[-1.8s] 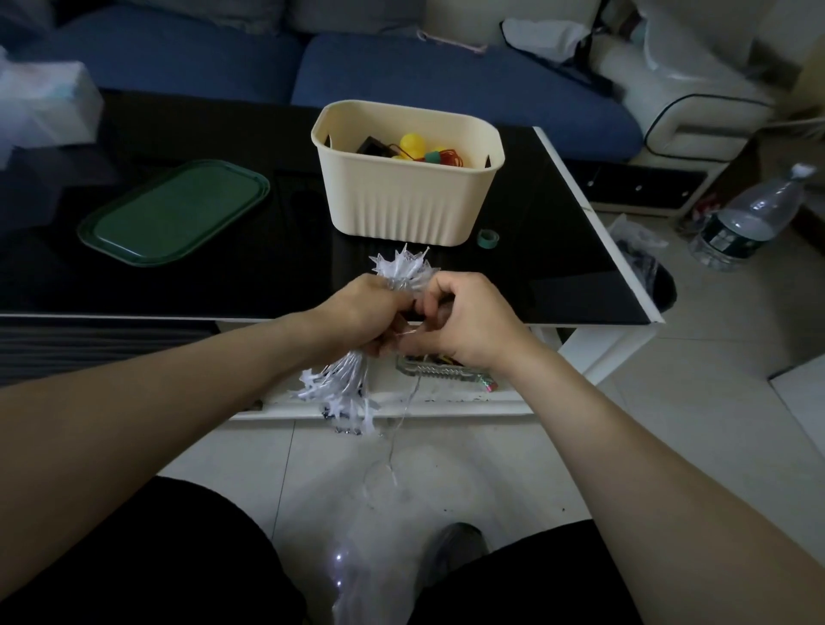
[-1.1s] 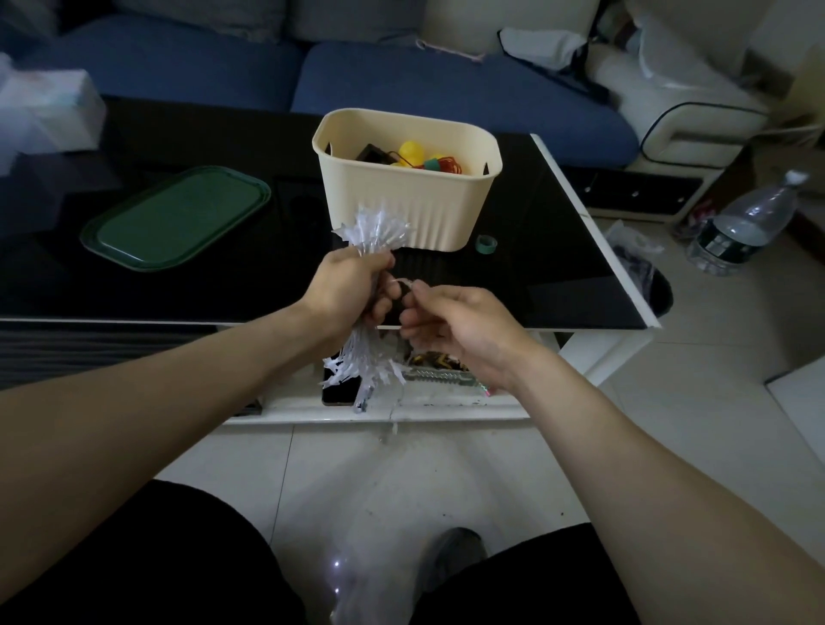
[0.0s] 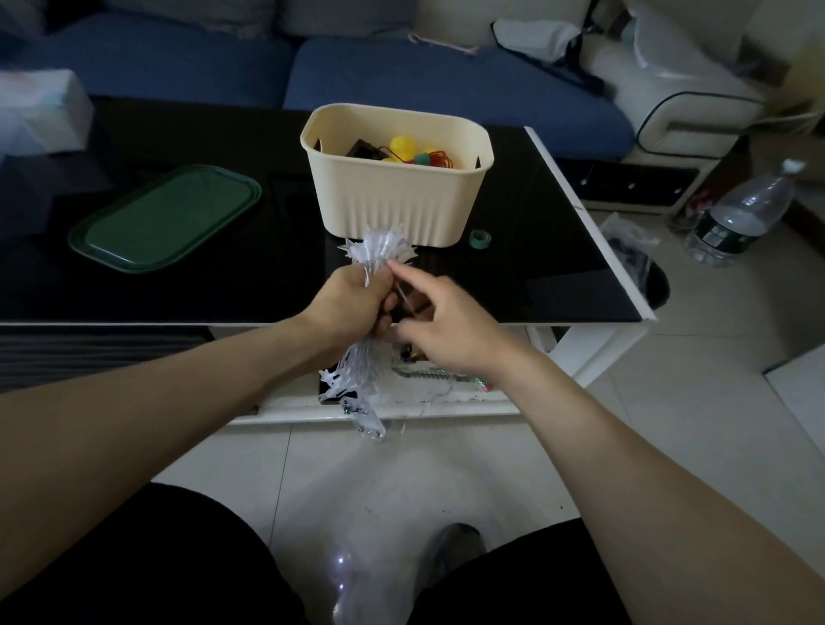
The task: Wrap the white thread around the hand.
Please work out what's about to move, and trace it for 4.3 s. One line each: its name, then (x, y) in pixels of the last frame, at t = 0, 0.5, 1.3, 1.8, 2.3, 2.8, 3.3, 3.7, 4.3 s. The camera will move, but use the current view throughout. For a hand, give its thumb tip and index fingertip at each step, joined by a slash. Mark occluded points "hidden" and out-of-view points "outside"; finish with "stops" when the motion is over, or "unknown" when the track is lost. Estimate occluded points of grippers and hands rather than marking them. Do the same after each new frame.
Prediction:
white star string lights bundle: (367, 320) (352, 294) (330, 292) (371, 330) (371, 335) (376, 326) (373, 319) (361, 304) (366, 288)
left hand: (391, 264)/(389, 300) (355, 238)/(377, 257) (346, 245)/(338, 251) (397, 288)/(409, 308) (409, 307)/(405, 321) (411, 283)/(414, 301) (391, 262)/(399, 299) (360, 242)/(377, 260) (367, 218)/(377, 238)
right hand: (398, 327)/(388, 259) (416, 335)/(421, 334) (448, 333)/(453, 332) (415, 328)/(400, 325) (408, 363)/(425, 327) (424, 299)/(429, 285) (400, 314)/(392, 261) (400, 301)/(408, 292) (373, 286)/(367, 303)

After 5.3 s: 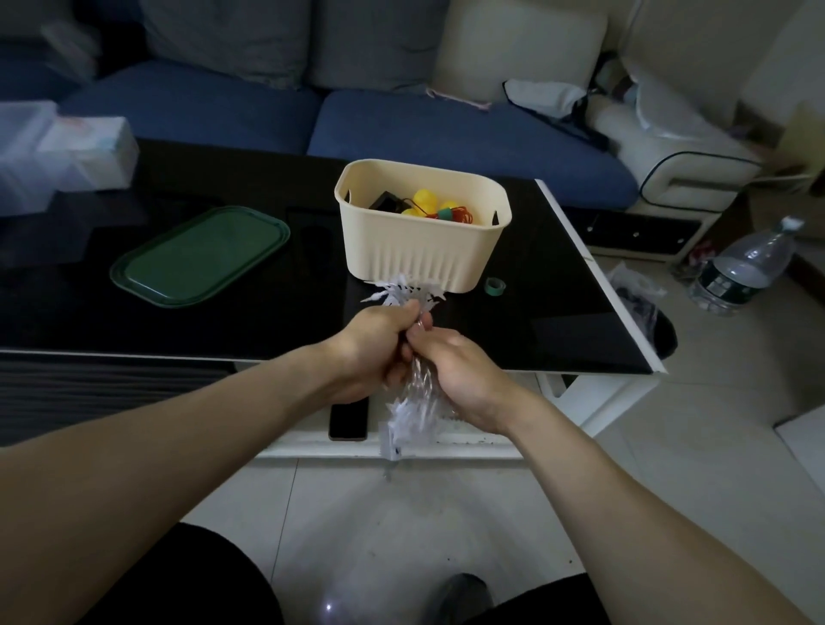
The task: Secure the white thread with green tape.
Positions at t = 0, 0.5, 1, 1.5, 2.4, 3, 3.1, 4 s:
white star string lights bundle: (412, 358) (396, 351) (398, 365) (375, 370) (371, 372) (381, 376) (379, 374) (389, 371)
green tape: (494, 286) (494, 286) (479, 311) (423, 330) (417, 344) (441, 350) (439, 350) hidden
left hand: (416, 302)/(427, 332) (412, 296)/(418, 323) (418, 309)/(424, 338) (409, 307)/(412, 339) (411, 328)/(404, 346) (421, 322)/(409, 365) (419, 317)/(408, 365) (426, 338)/(425, 360)
right hand: (405, 327)/(401, 366) (501, 308)/(498, 278) (478, 315)/(479, 319) (437, 325)/(423, 326) (420, 346)/(418, 353) (421, 357)/(421, 365) (420, 354)/(420, 370) (420, 350)/(422, 370)

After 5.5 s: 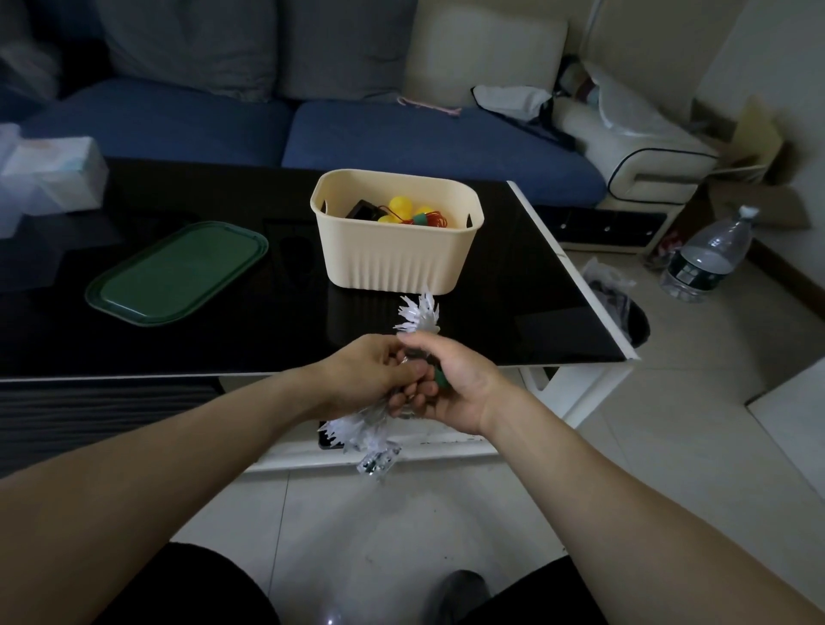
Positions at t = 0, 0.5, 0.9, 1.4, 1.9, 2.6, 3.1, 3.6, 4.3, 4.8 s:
white star string lights bundle: (391, 384) (392, 383) (393, 382) (392, 379) (387, 376) (388, 367) (387, 392) (384, 398) (389, 387) (385, 381)
green tape: (438, 378) (433, 379) (441, 387) (440, 376) (407, 351) (406, 345) (437, 383) (441, 359) (402, 352) (397, 348)
left hand: (428, 367)/(431, 376) (410, 384)/(422, 375) (415, 364)/(426, 382) (416, 352)/(423, 376) (399, 356)/(399, 381) (399, 347)/(386, 364) (415, 383)/(406, 399) (426, 385)/(396, 399) (407, 348)/(404, 384) (400, 339)/(400, 352)
right hand: (395, 335)/(399, 360) (406, 361)/(405, 368) (405, 356)/(408, 376) (406, 345)/(406, 361) (411, 354)/(413, 384) (415, 352)/(409, 382) (424, 365)/(413, 385) (428, 335)/(409, 372) (402, 378)/(411, 350) (402, 354)/(423, 346)

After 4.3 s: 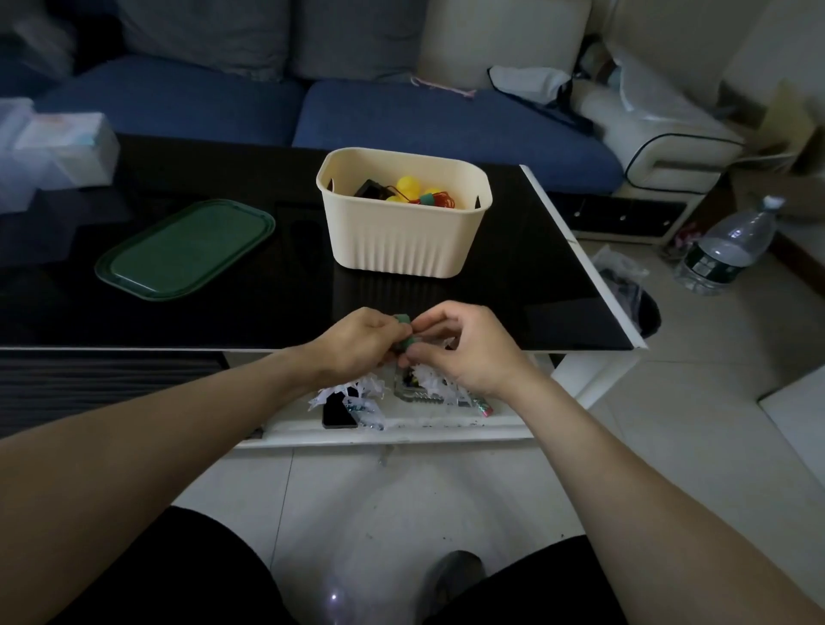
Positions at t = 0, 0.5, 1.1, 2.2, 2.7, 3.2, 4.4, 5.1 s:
white star string lights bundle: (389, 366) (385, 359) (383, 358) (374, 357) (362, 360) (384, 350) (376, 352) (367, 356)
green tape: (404, 331) (398, 327) (410, 338) (392, 309) (388, 311) (395, 331) (382, 323) (378, 337)
left hand: (408, 328)/(404, 363) (402, 319)/(401, 331) (419, 309)/(404, 343) (387, 316)/(387, 337) (374, 302)/(387, 339) (406, 309)/(409, 340) (390, 317)/(383, 328) (394, 304)/(380, 342)
right hand: (402, 357)/(412, 330) (403, 333)/(423, 325) (415, 331)/(433, 326) (391, 322)/(408, 323) (378, 329)/(390, 336) (392, 319)/(412, 317) (386, 320)/(411, 324) (386, 359)/(379, 335)

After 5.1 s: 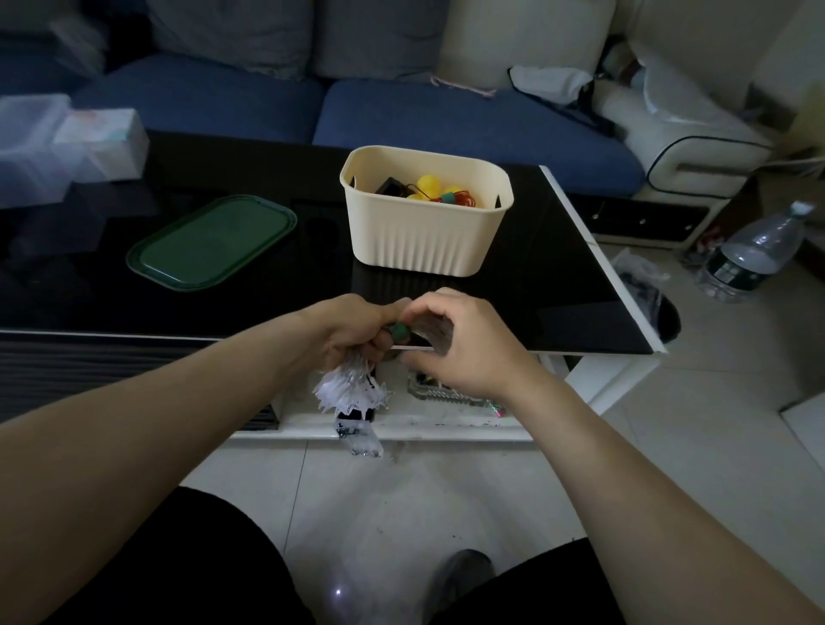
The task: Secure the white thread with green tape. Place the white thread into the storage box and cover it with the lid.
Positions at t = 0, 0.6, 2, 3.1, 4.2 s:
white star string lights bundle: (387, 350) (388, 356) (432, 323) (379, 138) (414, 183)
green tape: (398, 332) hidden (440, 301) (384, 129) (425, 185)
left hand: (414, 300)/(400, 337) (411, 302)/(408, 341) (427, 299)/(447, 308) (365, 114)/(389, 147) (367, 185)/(368, 183)
right hand: (405, 354)/(400, 330) (399, 316)/(403, 319) (488, 280)/(473, 313) (474, 247)/(480, 236) (451, 174)/(446, 161)

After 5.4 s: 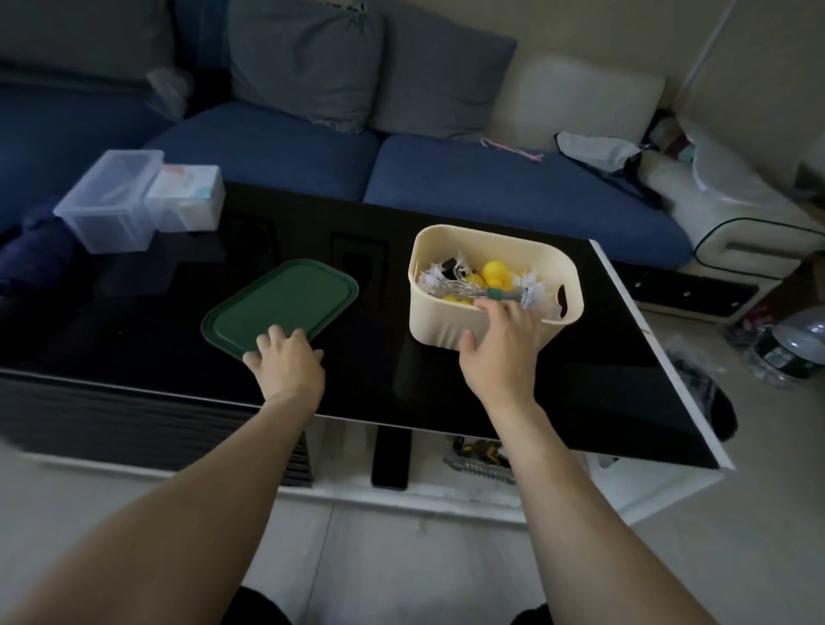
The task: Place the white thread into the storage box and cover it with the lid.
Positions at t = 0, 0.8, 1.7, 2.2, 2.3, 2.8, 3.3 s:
green plastic lid: (281, 309) (424, 191) (487, 268) (490, 271) (488, 273) (483, 272) (479, 260)
cream storage box: (492, 292) (492, 292) (484, 302) (485, 303) (484, 307) (480, 304) (479, 289)
left hand: (311, 349)/(299, 337) (317, 167)/(327, 173) (429, 260)/(403, 248) (448, 266)/(421, 242) (449, 272)/(421, 243) (482, 260)/(459, 235) (441, 249)/(422, 227)
right hand: (466, 333)/(477, 303) (505, 275)/(538, 243) (540, 300)/(569, 304) (555, 293)/(570, 280) (557, 293)/(569, 284) (520, 262)/(535, 247) (534, 248)/(546, 237)

